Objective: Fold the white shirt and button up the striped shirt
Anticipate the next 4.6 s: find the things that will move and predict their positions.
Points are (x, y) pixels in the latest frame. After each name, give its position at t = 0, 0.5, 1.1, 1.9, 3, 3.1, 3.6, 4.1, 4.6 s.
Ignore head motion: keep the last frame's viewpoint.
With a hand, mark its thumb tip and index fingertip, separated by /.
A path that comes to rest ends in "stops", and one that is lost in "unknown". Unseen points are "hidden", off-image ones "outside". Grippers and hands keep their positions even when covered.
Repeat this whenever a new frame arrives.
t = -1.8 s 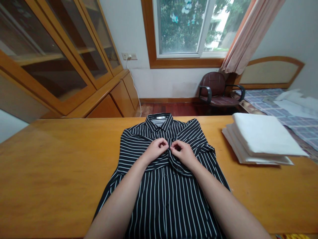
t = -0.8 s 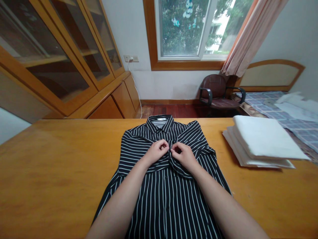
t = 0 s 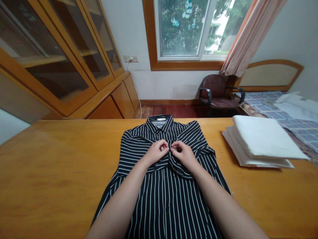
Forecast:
right hand: (171, 150)/(171, 147) (171, 149)/(170, 147) (171, 149)/(170, 146) (171, 149)/(170, 146) (172, 148)/(170, 149) (172, 147)/(170, 149) (172, 147)/(171, 148) (171, 148)/(172, 145) (175, 144)/(174, 150)

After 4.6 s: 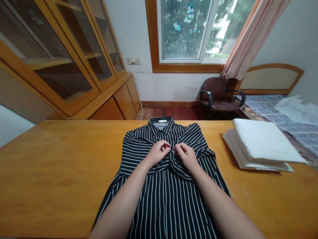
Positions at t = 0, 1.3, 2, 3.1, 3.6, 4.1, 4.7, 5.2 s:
black and white striped shirt: (165, 181) (163, 182) (163, 179) (161, 180) stops
left hand: (170, 148)/(171, 147) (141, 130)/(140, 127) (142, 126)/(142, 124) (149, 160)/(154, 157) (72, 151)/(60, 148) (160, 157)/(159, 148) (164, 150)/(161, 143) (155, 152)/(154, 148)
right hand: (176, 146)/(175, 151) (187, 130)/(188, 126) (193, 126)/(189, 122) (187, 155)/(184, 146) unknown

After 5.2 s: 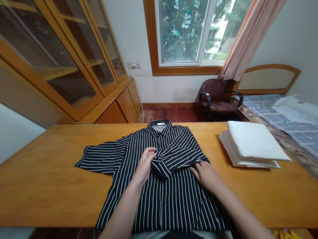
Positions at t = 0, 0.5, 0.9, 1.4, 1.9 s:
left hand: (156, 153)/(156, 149) (165, 166)/(159, 153) (166, 171)/(163, 156) (166, 165)/(162, 152) (161, 163)/(158, 150)
right hand: (191, 168)/(193, 166) (200, 153)/(197, 151) (187, 133)/(187, 130) (191, 129)/(191, 131) (189, 134)/(188, 129)

